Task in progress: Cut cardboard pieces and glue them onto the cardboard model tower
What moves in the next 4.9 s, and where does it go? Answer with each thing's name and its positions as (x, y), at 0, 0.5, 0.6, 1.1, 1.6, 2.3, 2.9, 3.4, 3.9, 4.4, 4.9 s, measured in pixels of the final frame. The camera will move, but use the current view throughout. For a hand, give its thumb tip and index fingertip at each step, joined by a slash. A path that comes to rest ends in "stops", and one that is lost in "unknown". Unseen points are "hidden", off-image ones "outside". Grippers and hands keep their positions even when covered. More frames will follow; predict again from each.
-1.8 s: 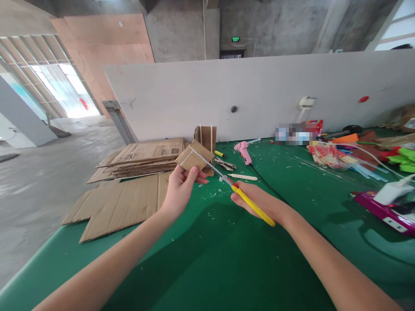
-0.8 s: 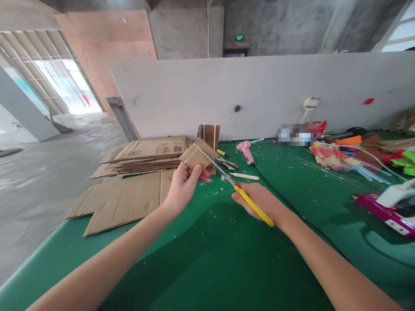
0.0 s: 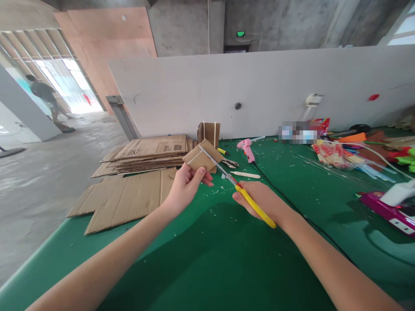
left hand: (209, 167)/(206, 170) (207, 165)/(207, 168) (207, 165)/(206, 168) (215, 170)/(212, 175) (210, 169)/(205, 172) (203, 159)/(199, 160) (205, 160)/(200, 162) (206, 161)/(202, 164) (206, 161)/(200, 166) (210, 164)/(205, 166) (213, 168)/(208, 169)
right hand: (230, 194)/(242, 201) (227, 193)/(241, 201) (227, 194)/(241, 202) (227, 192)/(239, 204) (230, 193)/(238, 211) (233, 195)/(235, 196) (232, 196)/(235, 196) (231, 192)/(244, 200) (229, 195)/(244, 204) (228, 194)/(244, 202) (227, 195)/(237, 203)

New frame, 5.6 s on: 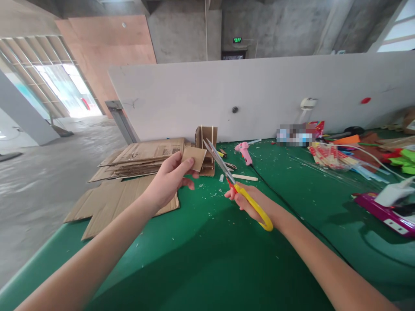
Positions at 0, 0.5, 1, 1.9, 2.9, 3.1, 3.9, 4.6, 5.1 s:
scissors with yellow and red handles: (236, 186) (236, 189) (237, 190) (238, 192) (244, 182) (249, 170) (300, 183) (331, 190) (331, 190)
small trimmed cardboard piece: (194, 158) (194, 157) (197, 158) (199, 161) (207, 163) (184, 142) (206, 125) (209, 122) (207, 125)
left hand: (198, 161)/(195, 163) (195, 159)/(193, 162) (198, 162)/(197, 163) (200, 164)/(198, 167) (208, 165)/(206, 169) (188, 143)/(184, 144) (206, 128)/(210, 126) (202, 127)/(210, 124) (200, 132)/(208, 130)
right hand: (232, 195)/(231, 204) (231, 199)/(231, 202) (230, 199)/(231, 202) (228, 198)/(243, 204) (230, 185)/(247, 200) (240, 178)/(256, 188) (302, 185)/(307, 190) (211, 127)/(210, 120) (204, 130)/(207, 127)

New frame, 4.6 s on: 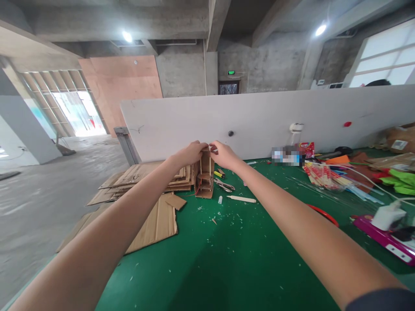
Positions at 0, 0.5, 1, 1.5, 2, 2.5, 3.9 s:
small trimmed cardboard piece: (207, 148) (205, 151) (205, 148) (204, 149) (204, 149) (204, 147) (271, 183)
left hand: (200, 152)/(208, 149) (199, 157)/(206, 154) (200, 163)/(205, 145) (200, 161)/(200, 143) (200, 162)/(200, 145) (200, 162)/(202, 147) (178, 207)/(181, 193)
right hand: (209, 153)/(208, 146) (203, 155)/(205, 152) (207, 153)/(206, 147) (206, 153)/(205, 150) (205, 153)/(205, 151) (205, 150)/(205, 147) (274, 187)/(273, 183)

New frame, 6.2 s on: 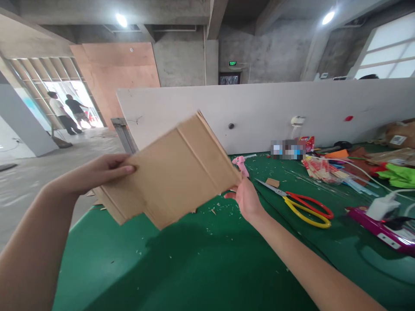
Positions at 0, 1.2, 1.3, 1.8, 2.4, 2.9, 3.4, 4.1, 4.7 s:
small rectangular cardboard piece: (187, 204) (187, 204) (187, 204) (187, 204) (185, 205) (202, 139) (203, 139) (213, 218) (215, 234)
large notched cardboard sheet: (172, 175) (111, 119) (122, 125) (91, 101) (97, 117) (97, 132) (98, 132) (103, 117) (165, 141)
left hand: (133, 169)/(129, 164) (138, 148)/(137, 143) (145, 151)/(144, 152) (124, 139)/(121, 126) (132, 141)/(126, 134) (128, 148)/(126, 144) (129, 148)/(129, 144) (141, 147)/(135, 143) (179, 172)/(179, 161)
right hand: (240, 171)/(226, 176) (242, 190)/(240, 190) (238, 188)/(237, 186) (281, 194)/(282, 201) (191, 213)/(191, 207) (206, 142)/(202, 141) (207, 139)/(204, 141) (225, 226)/(216, 210) (224, 245)/(218, 234)

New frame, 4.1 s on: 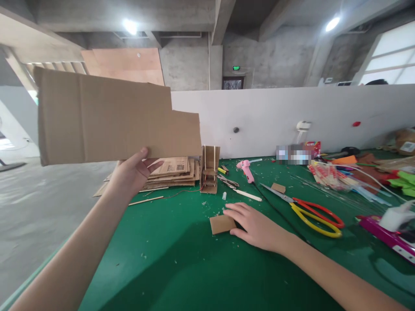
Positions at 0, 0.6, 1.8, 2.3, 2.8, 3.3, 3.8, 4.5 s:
small rectangular cardboard piece: (222, 224) (223, 241) (225, 243) (232, 237) (218, 233) (216, 232) (221, 237) (221, 238)
large notched cardboard sheet: (117, 121) (176, 144) (187, 246) (166, 249) (176, 266) stops
left hand: (151, 150)/(146, 146) (188, 176)/(188, 165) (168, 228)/(164, 218) (163, 267)/(164, 250) (183, 287)/(193, 279) (205, 242)/(213, 227) (207, 249)/(217, 233) (209, 250)/(217, 231)
right hand: (233, 232)/(223, 215) (231, 252)/(225, 241) (238, 263)/(232, 245) (241, 253)/(238, 240) (228, 243)/(225, 236) (229, 234)/(221, 212) (254, 198)/(250, 198) (241, 187)/(243, 192)

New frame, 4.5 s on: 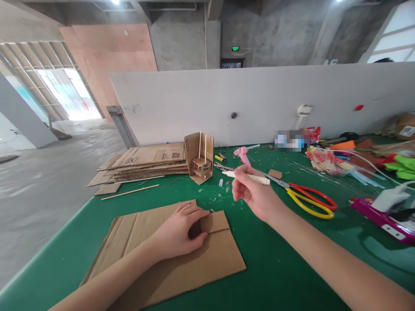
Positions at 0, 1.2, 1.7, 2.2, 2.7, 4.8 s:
small rectangular cardboard piece: (214, 222) (205, 224) (204, 227) (204, 229) hidden (208, 209)
white marker pen: (247, 177) (208, 198) (202, 199) (198, 202) (190, 212) (219, 212)
left hand: (203, 234)/(211, 216) (241, 271)/(220, 236) (244, 272)/(219, 239) (249, 280)/(221, 237) (248, 279)/(219, 242) (206, 261)/(206, 271)
right hand: (235, 171)/(237, 177) (197, 194)/(200, 210) (189, 201)/(205, 213) (187, 204)/(204, 214) (186, 217)/(201, 221) (207, 222)/(209, 203)

